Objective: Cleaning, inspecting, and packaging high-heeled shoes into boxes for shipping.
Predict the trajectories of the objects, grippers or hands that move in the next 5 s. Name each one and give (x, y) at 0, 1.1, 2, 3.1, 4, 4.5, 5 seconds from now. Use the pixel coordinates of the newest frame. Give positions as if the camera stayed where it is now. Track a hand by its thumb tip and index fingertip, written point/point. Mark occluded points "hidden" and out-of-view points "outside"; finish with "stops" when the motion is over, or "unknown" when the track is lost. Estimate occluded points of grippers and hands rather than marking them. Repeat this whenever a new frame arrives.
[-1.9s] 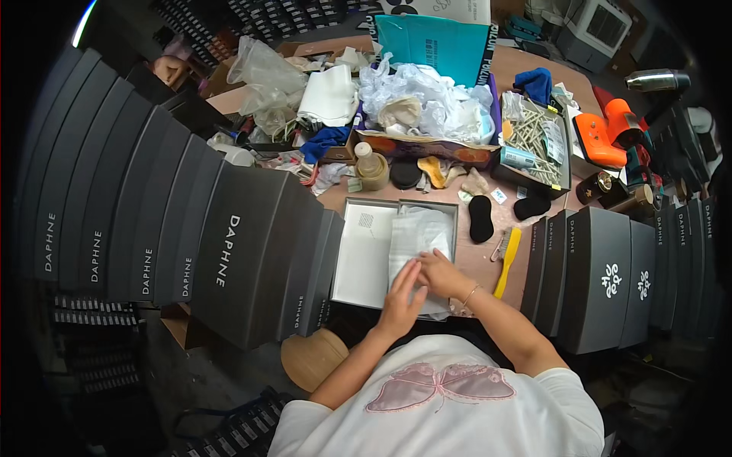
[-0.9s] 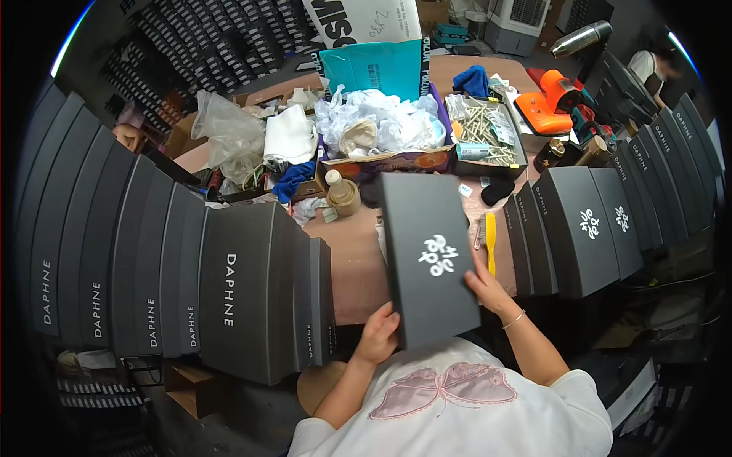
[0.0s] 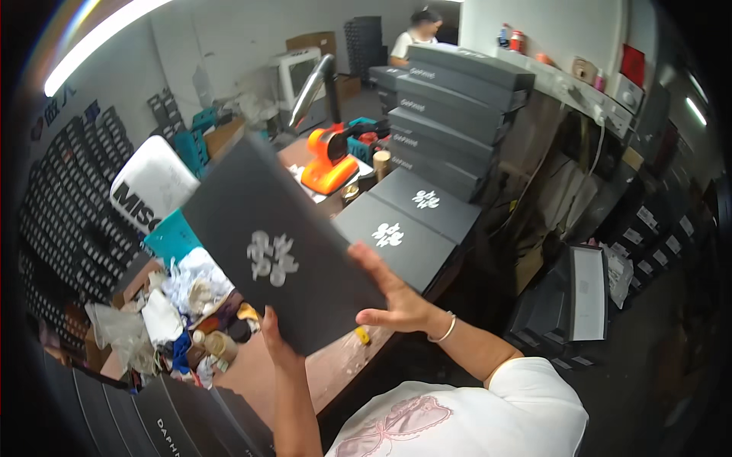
dark grey shoebox lid with white logo: (274, 251) (385, 244) stops
dark grey shoebox base: (174, 427) (174, 427) (288, 369) (257, 347) stops
dark grey shoebox lid with white logo: (220, 434) (220, 434) (299, 341) (249, 392) (236, 387) stops
silver high-heeled slingback shoe: hidden hidden hidden (275, 347) (261, 362) (307, 404) (271, 365)
right hand: (358, 322)/(357, 251) (308, 284)/(275, 262) (297, 329)/(298, 346) (306, 391)/(285, 371) (336, 369)/(329, 362) (331, 370)/(330, 375) (293, 366)/(278, 326)

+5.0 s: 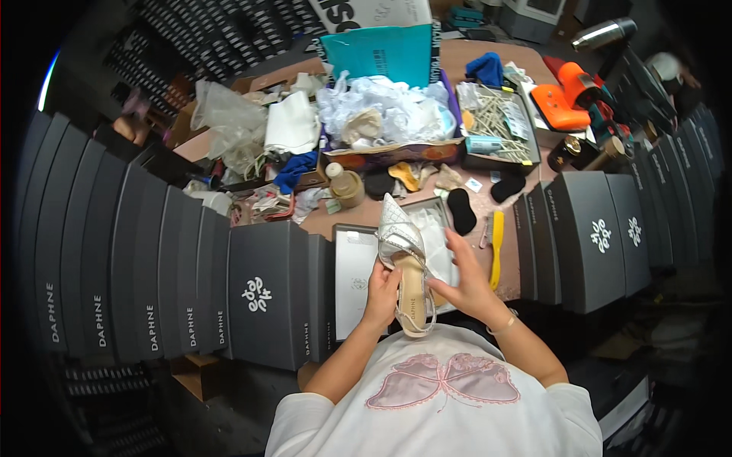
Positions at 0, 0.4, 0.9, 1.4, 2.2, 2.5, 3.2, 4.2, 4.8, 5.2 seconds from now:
silver high-heeled slingback shoe: (406, 263) (419, 281) (353, 259) stops
silver high-heeled slingback shoe: (419, 253) (418, 254) (417, 254) (425, 254) (421, 273) (408, 264) (404, 274) (437, 275) (429, 271) (430, 303)
left hand: (404, 267)/(401, 250) (406, 293)/(391, 268) (420, 283)/(420, 278) (410, 258)/(438, 256) (435, 312)/(436, 294) (392, 260)/(420, 270) (403, 258)/(433, 254) (370, 248)/(405, 241) (369, 258)/(391, 268) (372, 263)/(383, 263)
right hand: (432, 282)/(448, 231) (400, 274)/(410, 229) (432, 297)/(429, 278) (451, 291)/(442, 284) (426, 263)/(433, 221) (439, 258)/(446, 215) (416, 329)/(412, 299) (483, 307)/(444, 292) (498, 271)/(492, 284) (451, 325)/(443, 321)

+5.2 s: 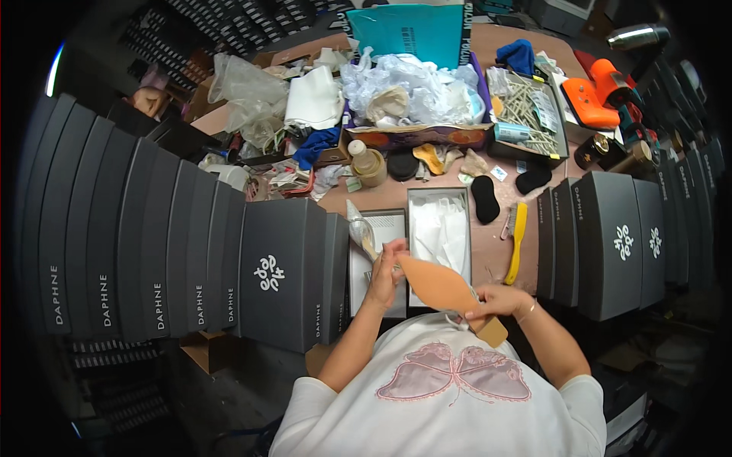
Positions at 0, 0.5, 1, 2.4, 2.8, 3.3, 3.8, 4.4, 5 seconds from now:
silver high-heeled slingback shoe: (364, 238) (401, 251) (405, 276) (386, 240) stops
silver high-heeled slingback shoe: (446, 292) (474, 250) (461, 267) (508, 265) (518, 267) (478, 299) (467, 342) (493, 387) (513, 397)
white fabric dust bag: (439, 232) (439, 232) (439, 232) (439, 232) (471, 231) (499, 292) (464, 348) (514, 431) (521, 441)
left hand: (390, 247)/(402, 247) (394, 254)/(403, 252) (437, 288)/(444, 296) (441, 262)/(432, 240) (444, 227)/(441, 225) (442, 265)/(447, 255) (417, 295)/(419, 290) (461, 328)/(466, 324) (478, 364)/(483, 363)
right hand: (466, 317)/(458, 312) (482, 274)/(470, 269) (474, 296)/(459, 288) (518, 281)/(505, 266) (544, 288)/(517, 279) (487, 306)/(470, 300) (490, 341)/(463, 341) (499, 421)/(498, 398) (529, 405)/(510, 395)

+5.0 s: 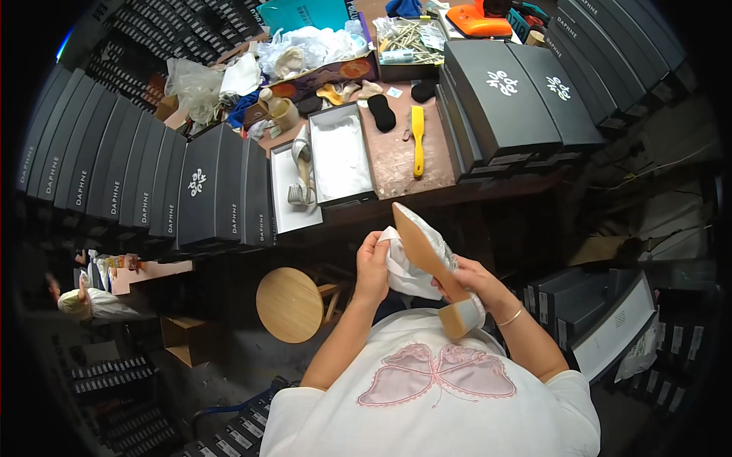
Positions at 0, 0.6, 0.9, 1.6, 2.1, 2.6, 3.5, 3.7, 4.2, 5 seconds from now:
silver high-heeled slingback shoe: (432, 265) (452, 253) (426, 212) (358, 157) (367, 135) (363, 106) (367, 123) stops
white fabric dust bag: (412, 265) (400, 258) (330, 197) (324, 171) (339, 147) (331, 137) (320, 98) (319, 97) (318, 105) (318, 109)
left hand: (385, 237)/(391, 236) (375, 225)/(375, 217) (291, 169)/(288, 163) (304, 139)/(315, 131) (311, 119)/(321, 114) (303, 119)/(304, 113) (324, 111)/(331, 97) (319, 111)/(324, 98) (327, 115)/(333, 103) (329, 120)/(335, 108)
right hand: (455, 270)/(434, 268) (491, 253)/(456, 263) (467, 214)/(432, 223) (394, 149)/(361, 161) (402, 122)/(373, 138) (396, 104)/(368, 116) (385, 114)/(359, 126) (384, 115)/(358, 129) stops

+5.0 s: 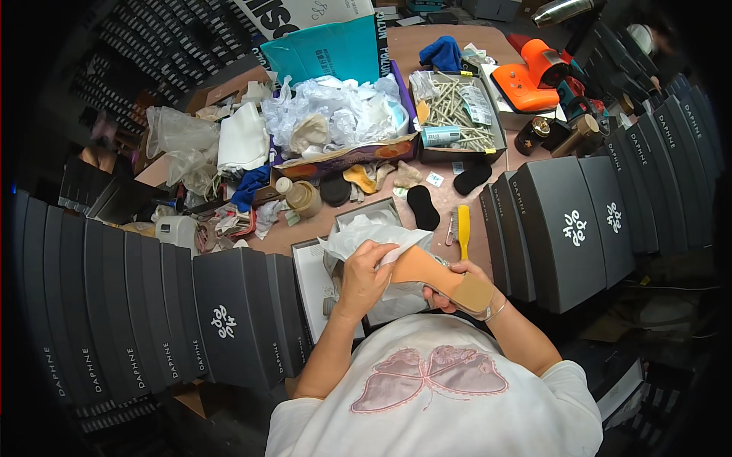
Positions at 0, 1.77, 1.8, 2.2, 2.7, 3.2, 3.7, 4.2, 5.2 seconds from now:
silver high-heeled slingback shoe: (331, 274) (331, 274) (331, 274) (331, 274) (331, 274) (331, 274) (331, 274) (354, 250) (370, 412)
white fabric dust bag: (371, 240) (505, 350) (504, 356) (468, 340) (462, 285) (450, 258) stops
white fabric dust bag: (383, 243) (383, 243) (383, 243) (383, 243) (395, 255) (398, 260) (332, 394) (361, 432) (388, 422)
left hand: (389, 263)/(395, 246) (469, 385)/(465, 359) (452, 371)/(446, 342) (463, 373)/(440, 348) (400, 258)/(403, 247) (388, 299)/(388, 286) (317, 420)/(307, 414) (350, 440)/(340, 434) (386, 413)/(379, 392)
right hand: (454, 263)/(425, 277) (489, 345)/(497, 316) (485, 352)/(494, 325) (517, 379)/(515, 341) (459, 298)/(464, 286) (409, 249)/(404, 249) (362, 325)/(349, 309) (349, 259)/(357, 254) (407, 431)/(381, 405)

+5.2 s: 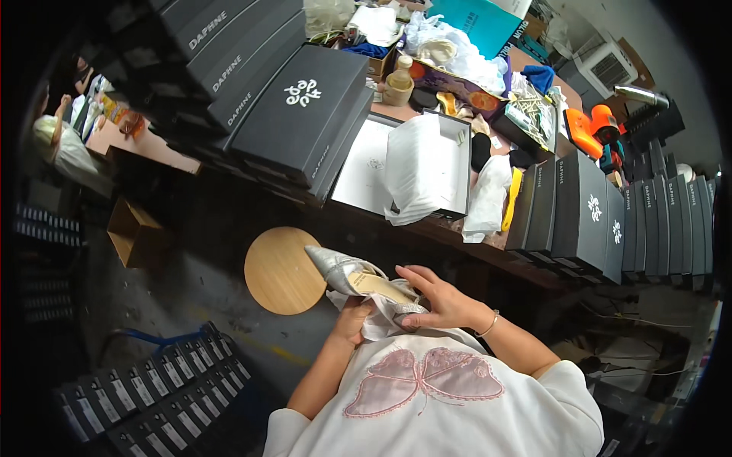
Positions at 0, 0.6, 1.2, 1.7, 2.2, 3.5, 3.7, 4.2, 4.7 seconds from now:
silver high-heeled slingback shoe: (366, 286) (405, 283) (420, 248) (512, 186) hidden hidden hidden hidden hidden
white fabric dust bag: (372, 314) (342, 235) (357, 197) (524, 154) (612, 217) (622, 209) stops
white tissue paper sheet: (413, 169) (413, 169) (413, 169) (413, 169) (433, 175) (379, 153) (417, 172) (410, 167) (442, 185)
left hand: (376, 300)/(375, 276) (357, 230)/(356, 215) (400, 221)/(408, 203) (514, 239)/(537, 228) (450, 186)/(436, 185) (415, 168)/(424, 152) (436, 204)/(446, 183) (431, 219)/(430, 213) (412, 219)/(439, 191)
right hand: (406, 319)/(398, 268) (454, 306)/(420, 284) (458, 252)/(431, 260) (514, 186)/(502, 174) (603, 246)/(615, 238) (480, 158)/(481, 152) (514, 152)/(515, 148) (460, 148)/(473, 118) (525, 175)/(526, 169)

